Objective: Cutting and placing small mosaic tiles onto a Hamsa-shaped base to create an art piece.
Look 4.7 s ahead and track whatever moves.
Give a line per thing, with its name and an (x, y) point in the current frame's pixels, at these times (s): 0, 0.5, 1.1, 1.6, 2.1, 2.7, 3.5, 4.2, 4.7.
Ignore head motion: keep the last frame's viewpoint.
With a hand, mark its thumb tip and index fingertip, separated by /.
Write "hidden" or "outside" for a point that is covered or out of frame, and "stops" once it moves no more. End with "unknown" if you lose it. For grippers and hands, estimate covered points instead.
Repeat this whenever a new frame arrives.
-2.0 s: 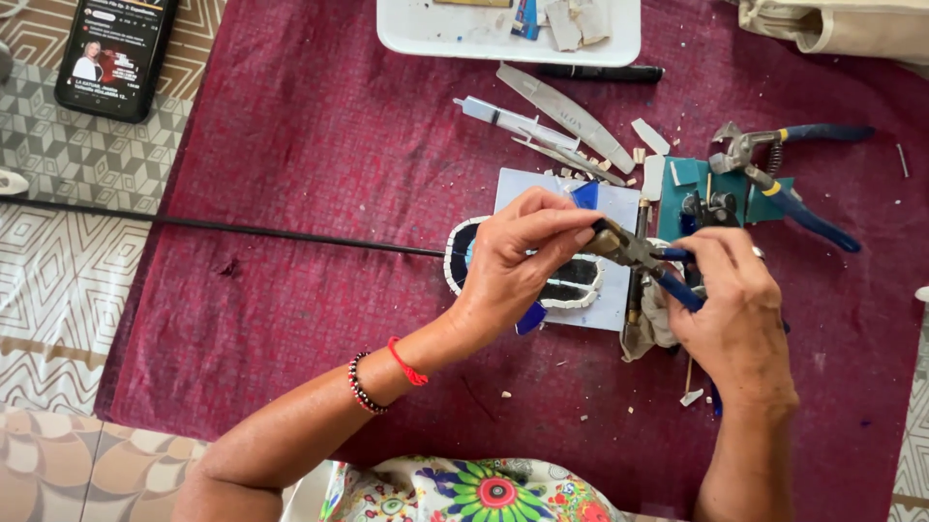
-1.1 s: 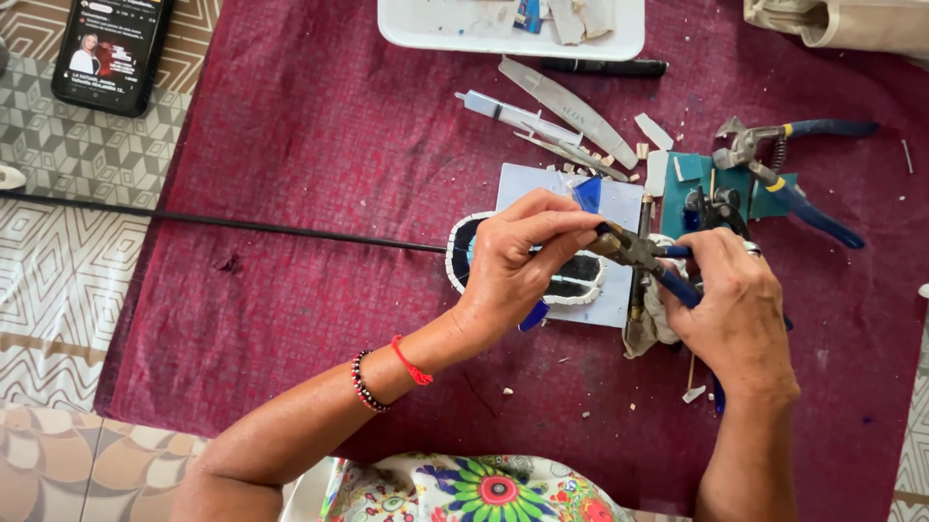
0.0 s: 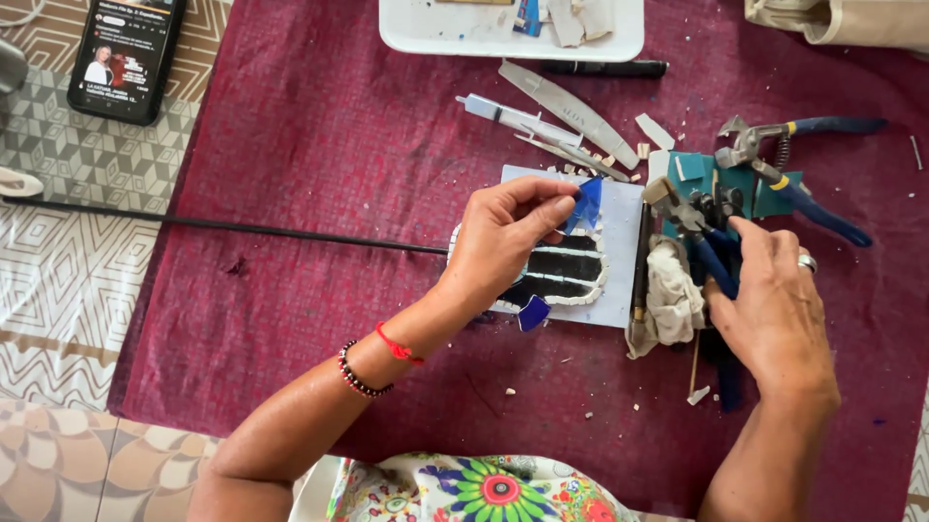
small blue glass tile piece: (576, 194) hidden hidden (562, 227) (552, 231) (543, 223) (550, 223) (548, 224) (552, 230)
left hand: (569, 202)/(579, 193) (627, 238)/(634, 235) (637, 221)/(644, 222) (554, 223)/(543, 210) (506, 233)/(531, 194) (513, 235)/(536, 202) (514, 233)/(541, 205) (515, 227)/(539, 201) (545, 243)/(553, 210)
right hand: (712, 290)/(737, 221) (715, 294)/(745, 219) (703, 243)/(700, 215) (569, 240)/(567, 232) (556, 240)/(561, 234) (553, 232)/(556, 231) (584, 218)/(587, 221) (555, 228)/(556, 208) (556, 225)/(568, 226)

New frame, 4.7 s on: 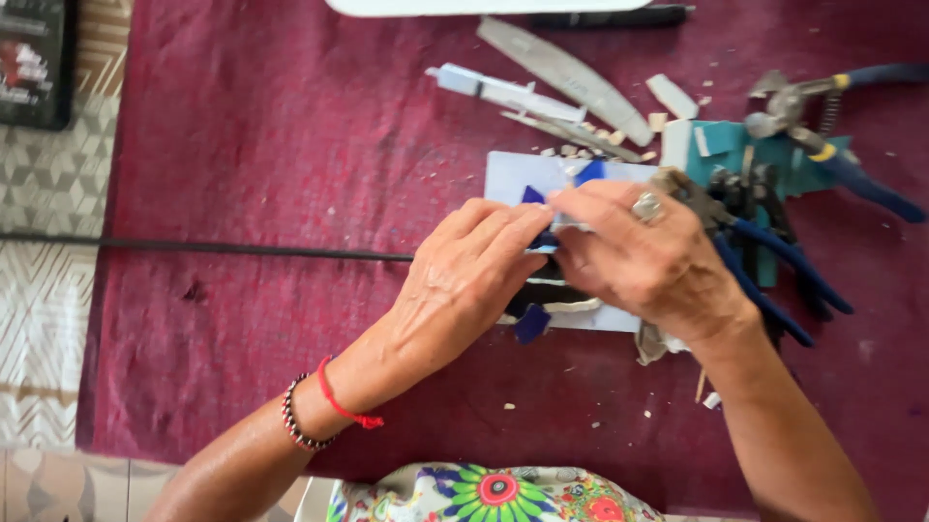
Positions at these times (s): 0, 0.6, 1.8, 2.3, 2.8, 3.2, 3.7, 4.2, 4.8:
black wheeled mosaic nippers: (758, 210) (758, 210) (758, 210) (790, 212) outside outside (823, 236) (778, 191) (683, 222)
small blue glass tile piece: (549, 238) (580, 246) (657, 302) (780, 277) outside (888, 175) hidden hidden (640, 150)
left hand: (541, 252)/(549, 213) (572, 256)/(601, 221) (651, 310)/(656, 299) (756, 212)/(756, 194) outside (879, 172)/(857, 167) (771, 227)/(737, 226) (741, 144)/(738, 131) (628, 146)/(647, 132)
right hand: (553, 232)/(567, 232) (651, 257)/(695, 196) (726, 233)/(800, 197) (745, 223)/(810, 207) (875, 207)/outside outside (739, 240)/(913, 95) (705, 299)/(744, 196) (631, 326)/(608, 289)

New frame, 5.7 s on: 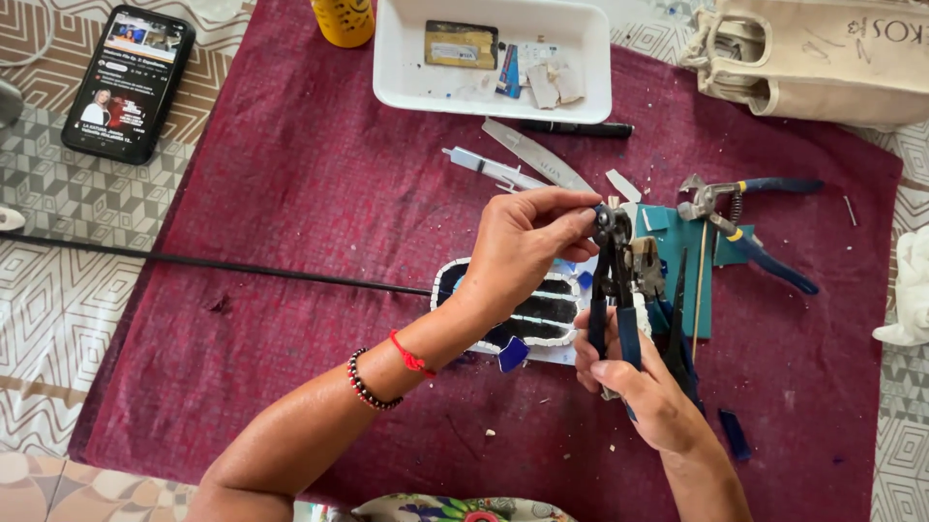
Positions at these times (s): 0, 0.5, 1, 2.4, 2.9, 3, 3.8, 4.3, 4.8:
black wheeled mosaic nippers: (614, 268) (610, 269) (603, 279) (583, 288) (585, 282) (585, 281) (655, 271) (650, 276) (649, 261)
small blue glass tile piece: (598, 213) (595, 216) (584, 227) hidden hidden hidden hidden hidden hidden
left hand: (592, 214)/(602, 200) (587, 216)/(597, 206) (574, 192)/(621, 184) (573, 207)/(613, 229) (574, 199)/(610, 219) (570, 199)/(608, 216) (602, 221)/(609, 246) (602, 244)/(611, 229) (551, 277)/(597, 161)
right hand: (596, 365)/(575, 328) (595, 364)/(574, 332) (578, 388)/(559, 355) (544, 380)/(548, 377) (571, 378)/(562, 365) (577, 381)/(559, 363) (630, 330)/(701, 273) (617, 325)/(673, 272) (567, 264)/(557, 247)

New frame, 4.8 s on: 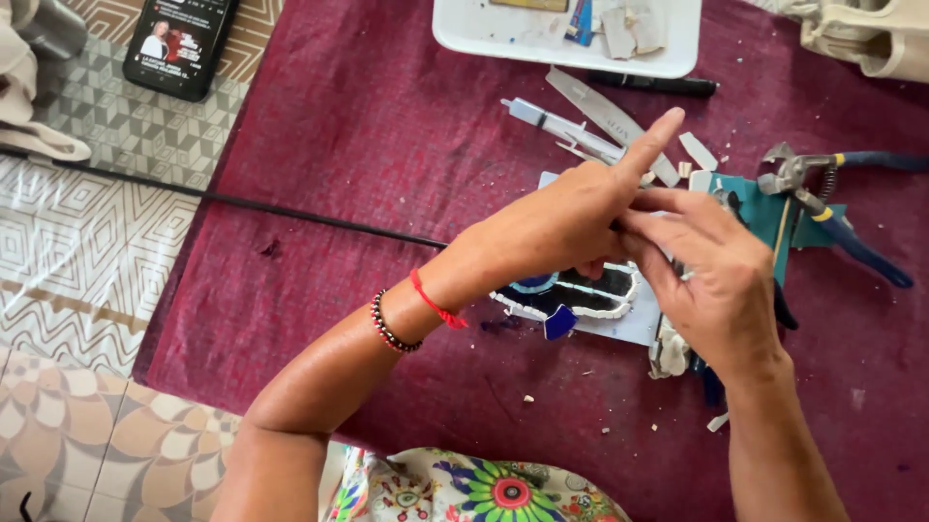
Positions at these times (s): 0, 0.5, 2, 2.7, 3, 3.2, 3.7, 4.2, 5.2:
small blue glass tile piece: hidden (628, 211) hidden hidden (575, 238) (576, 240) (578, 242) stops
left hand: (609, 242)/(678, 114) (617, 228)/(647, 200) (532, 207)/(559, 181) (545, 226)/(570, 198) (543, 228)/(573, 203) (554, 227)/(582, 205) (565, 222)/(590, 198) (570, 236)/(593, 212) (564, 237)/(586, 201)
right hand: (632, 228)/(623, 208) (631, 217)/(646, 200) (593, 238)/(593, 232) (596, 236)/(571, 226) (591, 239)/(577, 219) (607, 235)/(606, 209) (604, 258)/(600, 245) (596, 266)/(586, 245) (592, 246)/(602, 248)

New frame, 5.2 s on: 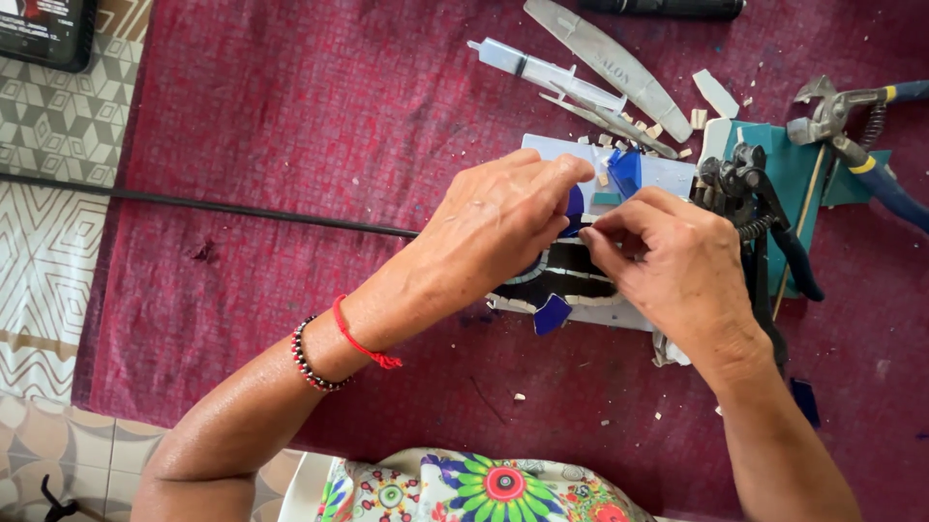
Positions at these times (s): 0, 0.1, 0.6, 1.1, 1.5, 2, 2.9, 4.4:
black wheeled mosaic nippers: (749, 212) (749, 212) (749, 212) (749, 212) (749, 212) (749, 212) (827, 203) (656, 255)
small blue glass tile piece: (576, 229) (575, 227) (571, 227) (570, 215) hidden hidden (584, 195) (632, 186)
left hand: (555, 217)/(581, 175) (542, 194)/(578, 165) (530, 202)/(578, 174) (557, 218)/(595, 181) (561, 215)/(601, 189) (556, 226)/(599, 199) (590, 214)/(606, 189) (624, 190)/(613, 186)
right hand: (589, 226)/(601, 228) (588, 227)/(600, 229) (582, 224)/(596, 228) (630, 235)/(640, 218) (699, 336)/(818, 238) (710, 337)/(817, 227) (741, 289)/(751, 270) (634, 362)/(601, 309)

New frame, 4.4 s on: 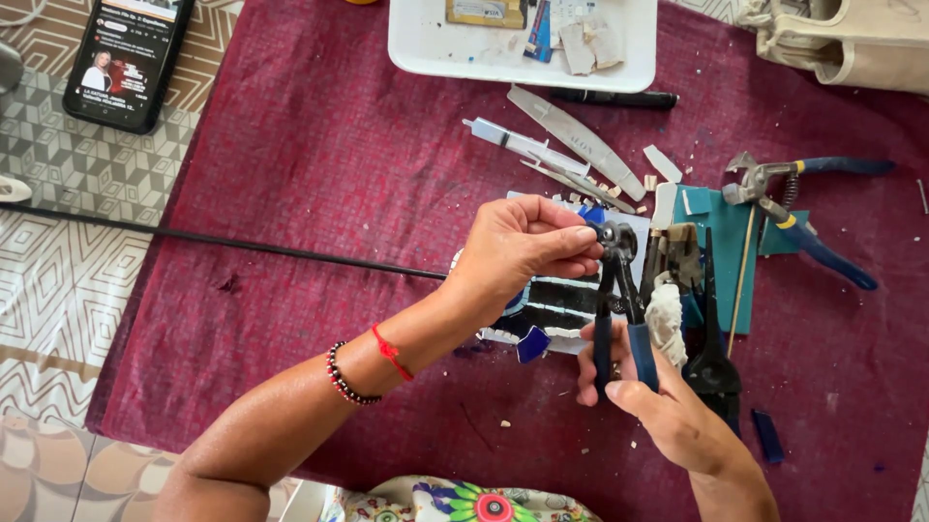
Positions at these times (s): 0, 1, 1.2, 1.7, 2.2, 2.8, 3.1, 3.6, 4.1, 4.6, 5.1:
black wheeled mosaic nippers: (617, 286) (610, 291) (603, 291) (597, 292) (714, 266) (701, 262) stops
small blue glass tile piece: (597, 232) (591, 240) (587, 242) (582, 243) (554, 238) (558, 244) (566, 262) (559, 258) hidden hidden hidden
left hand: (590, 234)/(582, 232) (587, 244)/(577, 241) (583, 247)/(571, 242) (581, 249)/(569, 244) (549, 242)/(552, 242) (554, 252)/(568, 238) (558, 259)/(588, 221) (557, 265)/(567, 214) (517, 207)/(536, 180) (515, 216)/(531, 194) (525, 244)/(561, 218)
right hand: (607, 384)/(578, 339) (600, 380)/(572, 366) (600, 392)/(569, 372) (575, 395)/(578, 379) (674, 359)/(671, 321) (662, 317)/(736, 273) (612, 285)/(601, 270) (563, 267)/(565, 250) (565, 259)/(557, 249) (574, 251)/(552, 252) (569, 256)/(556, 254)

